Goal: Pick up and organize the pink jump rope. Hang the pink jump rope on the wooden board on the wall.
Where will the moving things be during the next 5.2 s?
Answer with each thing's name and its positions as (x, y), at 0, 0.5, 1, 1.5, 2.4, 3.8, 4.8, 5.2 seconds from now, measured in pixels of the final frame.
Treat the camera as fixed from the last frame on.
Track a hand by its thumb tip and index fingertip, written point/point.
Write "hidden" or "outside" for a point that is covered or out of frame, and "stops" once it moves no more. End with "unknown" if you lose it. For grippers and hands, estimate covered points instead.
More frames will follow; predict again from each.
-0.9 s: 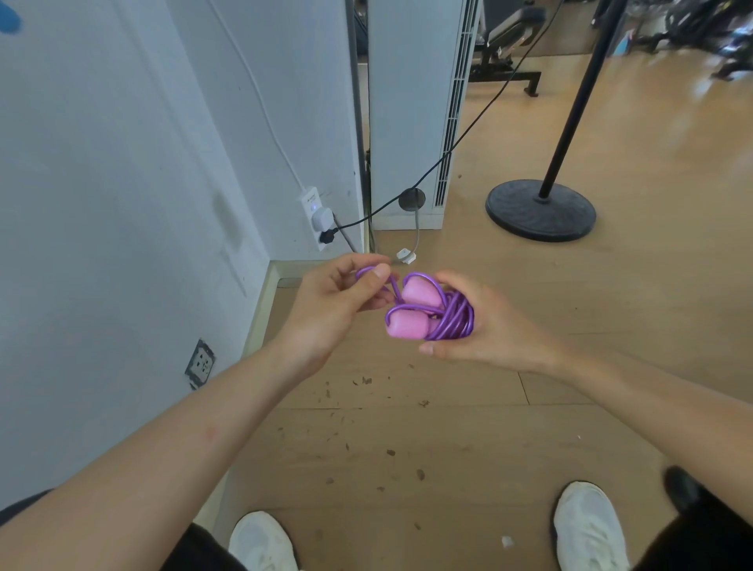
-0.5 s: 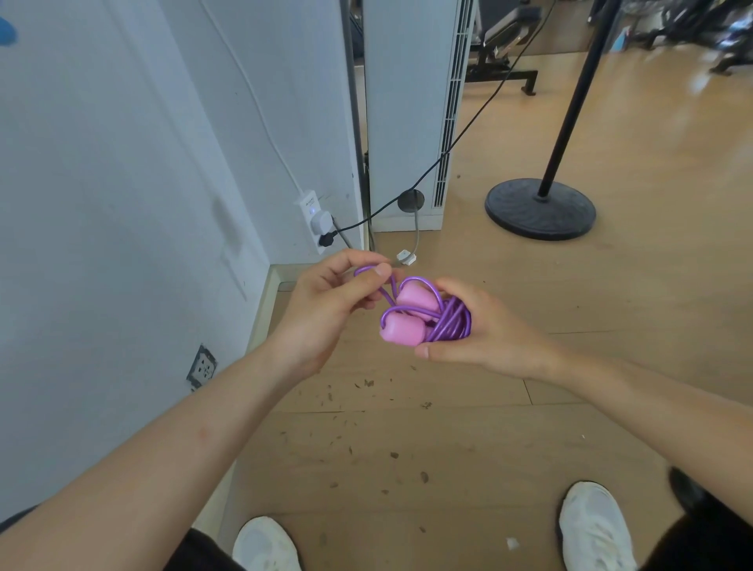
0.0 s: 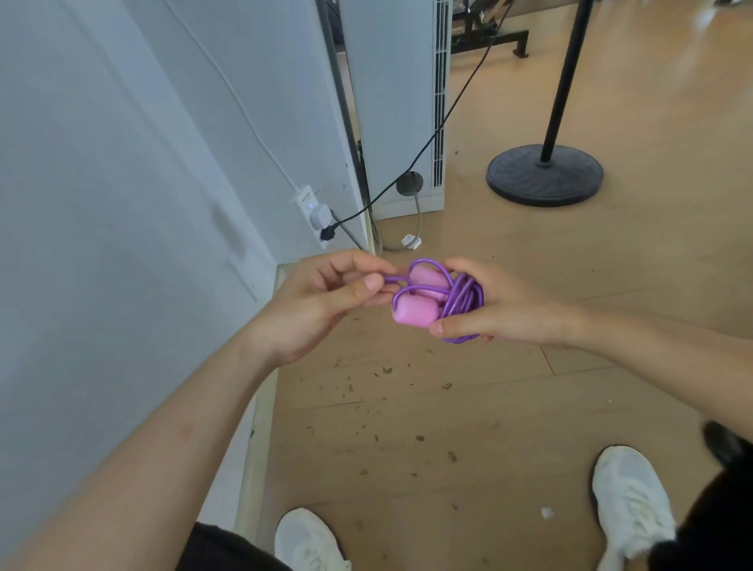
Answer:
pink jump rope with purple cord: (441, 299) (434, 320) (433, 331) (430, 328) (434, 316) (428, 322) (390, 320) (263, 277)
left hand: (379, 281)/(396, 273) (390, 309)/(401, 306) (404, 349)/(402, 337) (373, 325)/(388, 319) (391, 318)/(401, 306) (351, 253)/(358, 264) (330, 274)/(343, 267) (145, 192)/(164, 183)
right hand: (429, 328)/(422, 280) (424, 354)/(414, 299) (421, 364)/(407, 314) (422, 361)/(416, 307) (421, 344)/(431, 306) (411, 349)/(410, 312) (358, 260)/(361, 257) (209, 180)/(210, 171)

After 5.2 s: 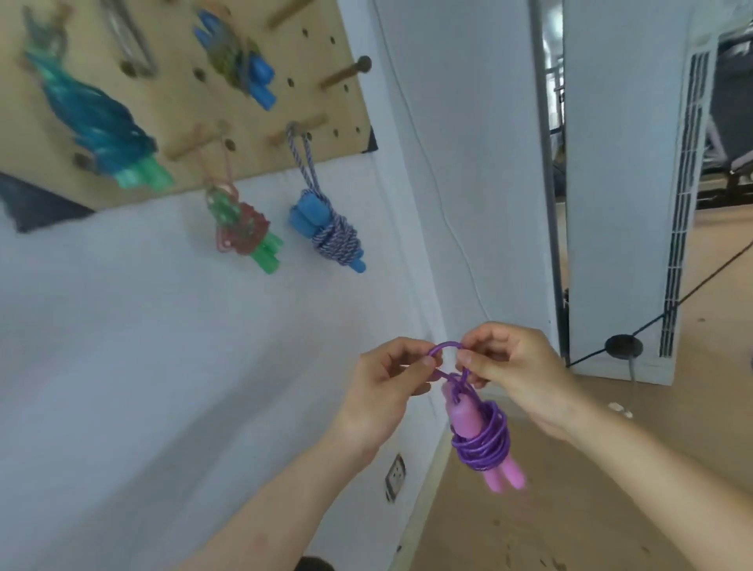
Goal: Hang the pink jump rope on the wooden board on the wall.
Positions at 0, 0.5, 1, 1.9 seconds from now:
pink jump rope with purple cord: (476, 432) (389, 265) (284, 89) outside
left hand: (428, 363)/(438, 360) (320, 193)/(329, 184) outside outside
right hand: (459, 358)/(461, 354) (330, 170)/(331, 167) outside outside

